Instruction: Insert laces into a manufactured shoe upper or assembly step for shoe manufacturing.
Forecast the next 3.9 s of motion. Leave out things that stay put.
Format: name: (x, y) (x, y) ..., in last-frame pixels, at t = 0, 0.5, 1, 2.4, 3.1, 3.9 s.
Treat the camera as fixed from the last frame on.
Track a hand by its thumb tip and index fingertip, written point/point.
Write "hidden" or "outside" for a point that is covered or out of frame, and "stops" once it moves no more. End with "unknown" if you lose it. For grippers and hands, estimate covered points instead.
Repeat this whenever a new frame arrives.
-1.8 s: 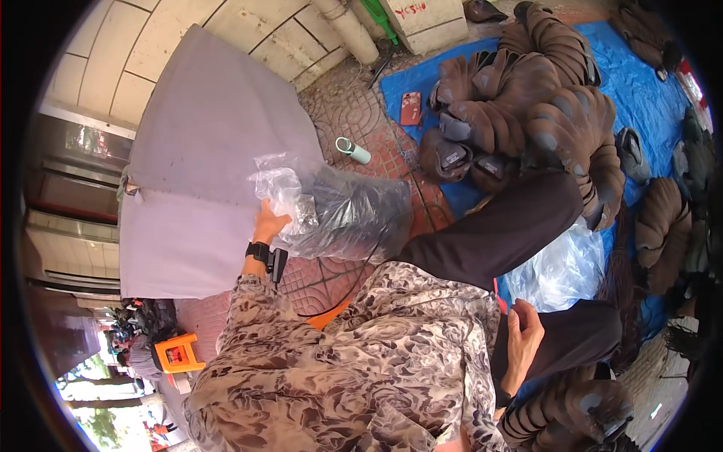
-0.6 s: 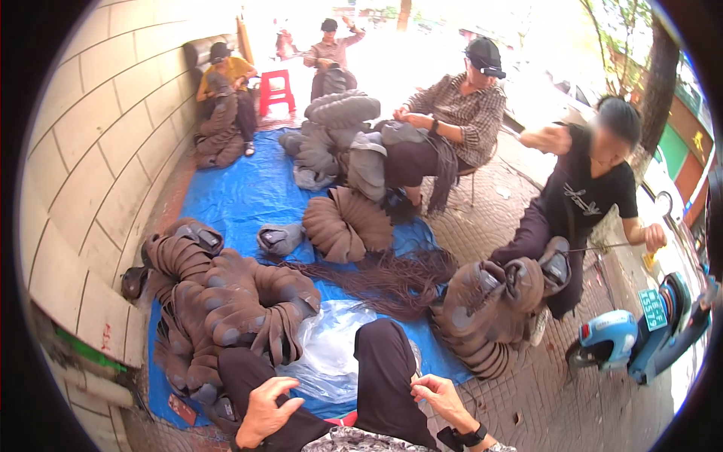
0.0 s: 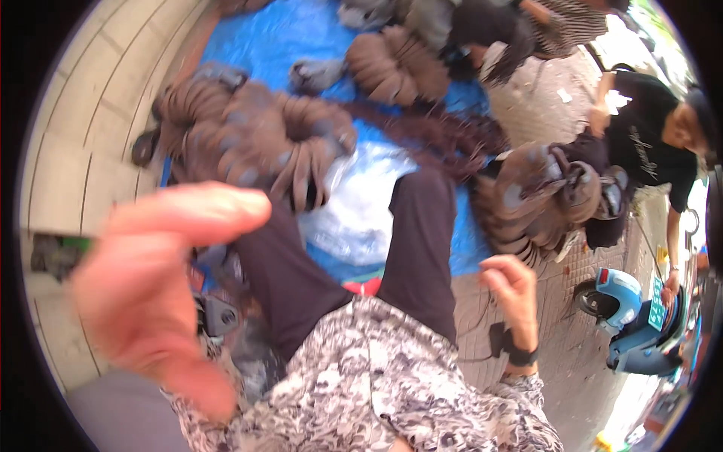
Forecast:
ring bundle of brown shoe uppers: (280, 138) (280, 138) (280, 138) (280, 138) (266, 155) (345, 193)
left hand: (227, 451)/(160, 240) (151, 434)/(89, 304) outside/(59, 265) (206, 209)/(202, 197) (223, 160)/(224, 151) (286, 282)/(284, 262)
right hand: (486, 273)/(484, 265) (543, 255)/(538, 250) (587, 244)/(584, 239) (349, 169)/(349, 169) (320, 196)/(320, 190) (410, 217)/(412, 211)

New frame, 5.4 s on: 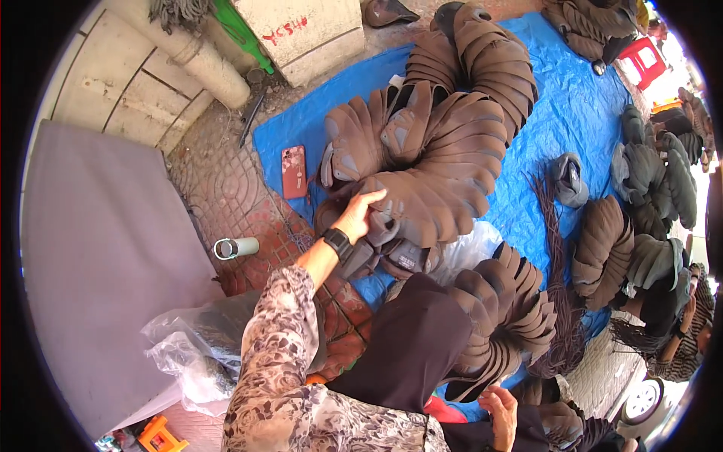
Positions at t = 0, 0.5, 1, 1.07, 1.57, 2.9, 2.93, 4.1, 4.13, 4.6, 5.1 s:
ring bundle of brown shoe uppers: (424, 158) (453, 155) (563, 289) (564, 331) (513, 364) (519, 341) (522, 338) (533, 347) (533, 347) (511, 348) (514, 351)
curved bundle of brown shoe uppers: (480, 62) (480, 62) (480, 62) (480, 62) (480, 62) (479, 90) (480, 90) (507, 186) (507, 190) (500, 194) (498, 186)
left hand: (381, 189)/(389, 190) (434, 129)/(437, 135) (649, 347)/(658, 281) (613, 385)/(625, 326) (459, 376)/(477, 342) (454, 161)/(444, 158) (454, 152)/(444, 153) (497, 164)/(490, 162) (503, 176)/(496, 172) (465, 171)/(456, 167) (323, 235)/(317, 236)
right hand: (497, 396)/(492, 389) (489, 399)/(486, 392) (551, 419)/(555, 405) (555, 434)/(561, 422) (504, 402)/(518, 395) (538, 384)/(557, 372) (537, 384)/(557, 372) (523, 375)/(544, 364) (524, 377)/(545, 367) (520, 386)/(541, 370) (541, 380)/(555, 367)

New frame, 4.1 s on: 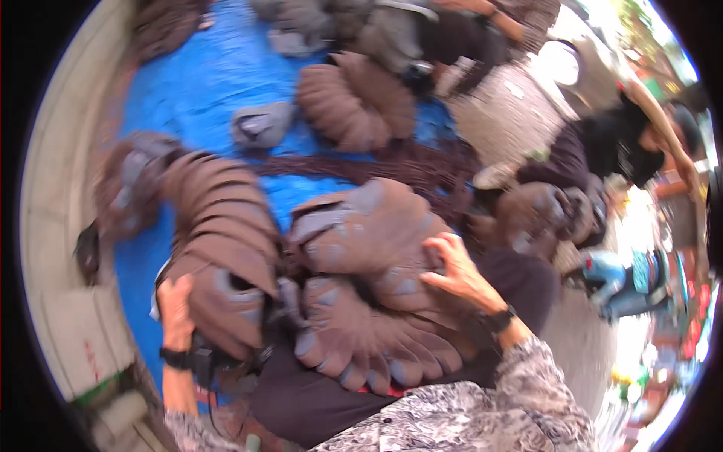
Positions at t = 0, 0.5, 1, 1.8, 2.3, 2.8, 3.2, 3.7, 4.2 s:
ring bundle of brown shoe uppers: (378, 282) (392, 285) (404, 268) (403, 256) (398, 247) (418, 239) (412, 236) (380, 294) (400, 303)
curved bundle of brown shoe uppers: (220, 249) (240, 234) (232, 228) stops
small stack of brown shoe uppers: (234, 390) (234, 390) (234, 390) (232, 372) (226, 364) (230, 358) (230, 358) (230, 358) hidden
left hand: (191, 273)/(193, 269) (202, 279)/(200, 280) (247, 390)/(249, 393) (267, 376)/(243, 370) (253, 368)/(230, 361) (221, 381)/(207, 396) (231, 381)/(214, 396) (203, 376)/(187, 380) (320, 374)/(300, 333)
right hand: (429, 280)/(433, 247) (448, 275)/(442, 244) (451, 252)/(449, 223) (455, 244)/(451, 218) (444, 239)/(441, 216) (444, 235)/(440, 215) (431, 227)/(425, 207) (458, 257)/(453, 242) (489, 326)/(488, 308)

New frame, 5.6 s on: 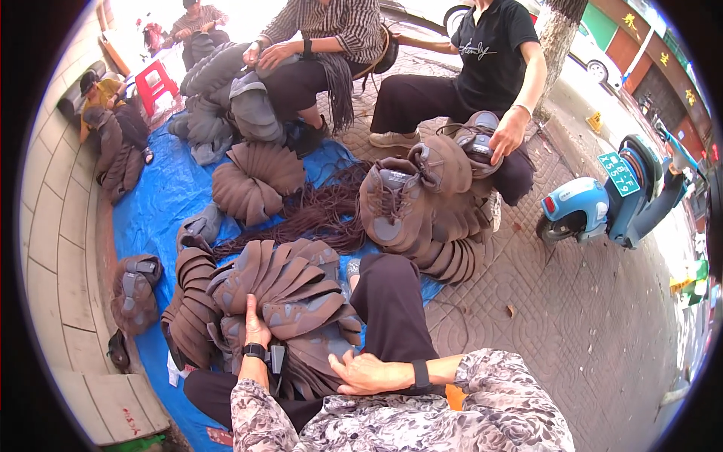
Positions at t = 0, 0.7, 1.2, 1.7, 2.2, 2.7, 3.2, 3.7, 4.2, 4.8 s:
ring bundle of brown shoe uppers: (285, 311) (290, 314) (278, 311) (272, 315) (269, 322) (273, 313) (274, 312) (275, 314) (273, 314) (281, 321)
left hand: (248, 298)/(260, 294) (232, 294)/(256, 295) (335, 359)/(334, 349) (352, 371)/(339, 346) (310, 428)/(296, 412) (318, 393)/(310, 391) (284, 349)/(273, 333) (293, 353)/(288, 336) (300, 343)/(291, 327) (300, 352)/(308, 344)
right hand: (345, 386)/(333, 357) (309, 272)/(330, 261) (358, 348)/(362, 343) (351, 357)/(341, 346) (339, 323)/(325, 300) (301, 324)/(301, 314) (292, 337)/(293, 322) (300, 333)/(296, 323) (308, 337)/(308, 332) (318, 354)/(318, 349)

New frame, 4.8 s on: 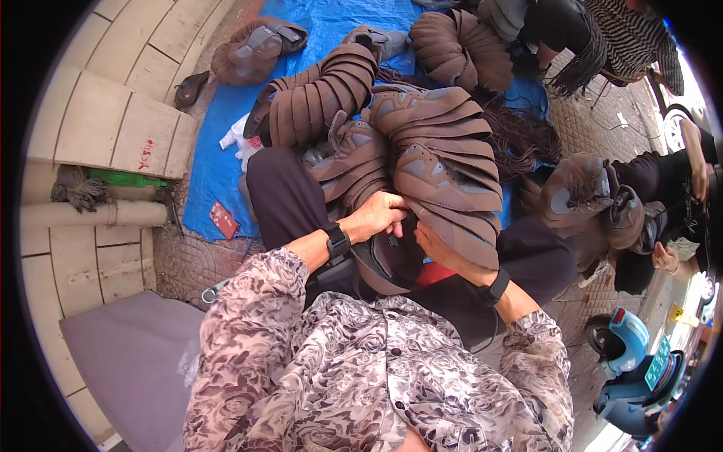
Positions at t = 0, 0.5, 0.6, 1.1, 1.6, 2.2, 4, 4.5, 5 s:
ring bundle of brown shoe uppers: (418, 175) (430, 163) stops
left hand: (404, 214)/(416, 215) (418, 207)/(428, 207) (416, 210)/(427, 209) (413, 201)/(421, 195) (416, 205)/(412, 203) (423, 195)/(417, 198) (414, 210)/(419, 206) (417, 215)/(419, 214) (418, 221)/(416, 218)
right hand: (419, 232)/(425, 229) (468, 190)/(457, 178) (464, 213)/(452, 190) (428, 224)/(431, 202) (433, 219)/(439, 203) (423, 217)/(428, 217) (425, 236)/(427, 248) (424, 264)/(431, 276) (408, 281)/(417, 288)

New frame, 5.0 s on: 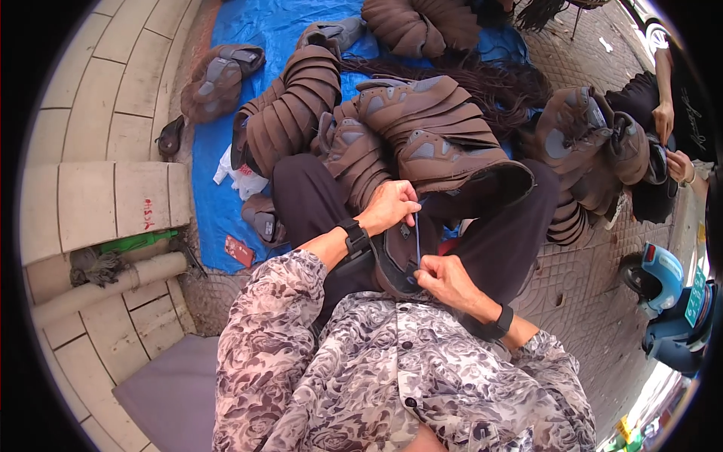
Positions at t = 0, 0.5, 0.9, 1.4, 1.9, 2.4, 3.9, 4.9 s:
left hand: (416, 207)/(413, 205) (411, 204)/(407, 201) (410, 201)/(406, 197) (409, 201)/(407, 201) (407, 205)/(405, 203) (408, 204)/(404, 203) (416, 220)/(408, 223) (416, 229)/(406, 231)
right hand: (418, 274)/(429, 278) (427, 269)/(435, 265) (422, 186)/(419, 187) (418, 183)/(418, 186) (416, 182)/(416, 185) (414, 189)/(411, 195) (413, 195)/(413, 201) (416, 208)/(403, 190)

